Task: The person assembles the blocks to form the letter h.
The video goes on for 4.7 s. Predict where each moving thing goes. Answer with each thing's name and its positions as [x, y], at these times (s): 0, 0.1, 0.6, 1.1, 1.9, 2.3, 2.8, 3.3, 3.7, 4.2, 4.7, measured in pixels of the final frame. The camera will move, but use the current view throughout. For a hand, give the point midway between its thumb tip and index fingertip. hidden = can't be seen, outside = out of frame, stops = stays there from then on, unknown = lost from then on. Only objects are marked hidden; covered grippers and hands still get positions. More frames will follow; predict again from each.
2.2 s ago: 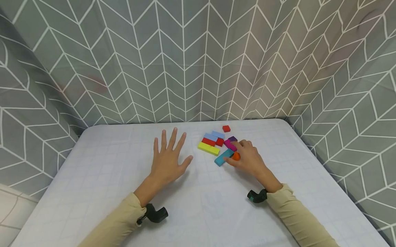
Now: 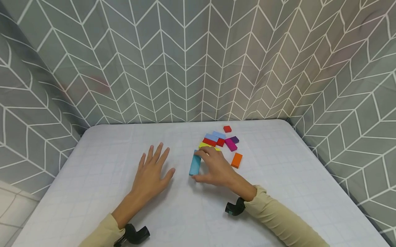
long teal block: [196, 164] [193, 166] [184, 174] [179, 181] stops
long yellow block: [208, 146] [208, 146] [208, 146] [208, 146] [208, 146] [208, 146] [208, 149] [213, 148] [217, 148] stops
left hand: [168, 160] [167, 162] [165, 169] [167, 175] [177, 186] stops
right hand: [192, 167] [190, 169] [181, 178] [175, 185] [181, 176] [201, 154] [211, 150] [214, 149] [218, 151] stops

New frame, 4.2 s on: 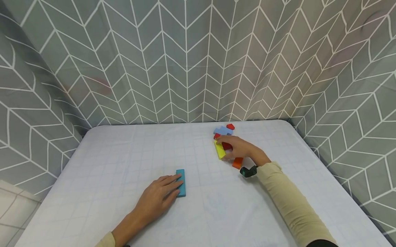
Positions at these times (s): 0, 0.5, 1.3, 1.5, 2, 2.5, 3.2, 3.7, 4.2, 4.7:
long yellow block: [220, 150] [219, 150] [213, 146] [209, 146] [202, 148] [195, 149] [185, 153] [181, 158] stops
right hand: [219, 152] [218, 152] [211, 147] [207, 149] [200, 150] [193, 151] [183, 156] [178, 160] stops

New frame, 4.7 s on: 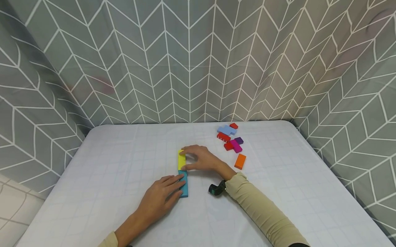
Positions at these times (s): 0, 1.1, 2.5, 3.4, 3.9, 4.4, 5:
left hand: [182, 189] [183, 189] [182, 190] [182, 189] [181, 183] [183, 174] unknown
right hand: [179, 163] [188, 154] [223, 131] stops

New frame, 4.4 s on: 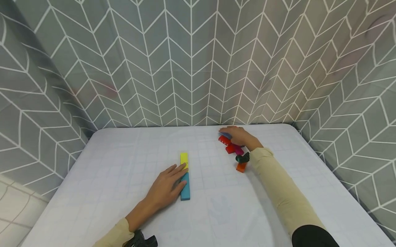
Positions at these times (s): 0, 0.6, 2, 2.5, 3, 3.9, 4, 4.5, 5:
light blue block: [226, 135] [227, 135] [215, 133] [207, 134] [198, 137] [185, 145] stops
right hand: [225, 136] [227, 136] [214, 133] [206, 135] [196, 138] [183, 144] [183, 145] stops

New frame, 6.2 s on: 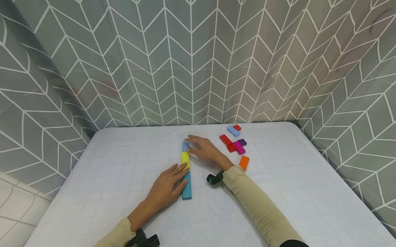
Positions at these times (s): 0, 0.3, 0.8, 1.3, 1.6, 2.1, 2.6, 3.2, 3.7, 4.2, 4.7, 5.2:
light blue block: [233, 131] [233, 131] [233, 131] [233, 131] [232, 132] [232, 133] [233, 134] [232, 134] [227, 130] [221, 130] [212, 129] [202, 129]
right hand: [185, 146] [194, 140] [214, 132] [228, 131] [232, 132] [231, 133] [232, 135] [231, 134] [227, 131] [221, 130] [212, 128] [201, 129]

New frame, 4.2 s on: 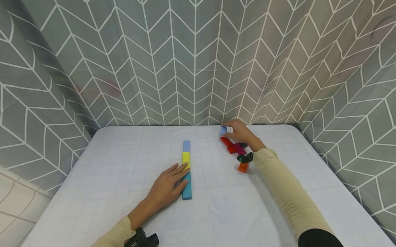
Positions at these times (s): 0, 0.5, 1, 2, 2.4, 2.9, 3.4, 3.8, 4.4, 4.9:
light blue block: [223, 130] [215, 129] [205, 129] [193, 130] [189, 132] [186, 136] stops
right hand: [222, 130] [213, 129] [203, 130] [191, 131] [186, 133] [183, 135] [183, 137] stops

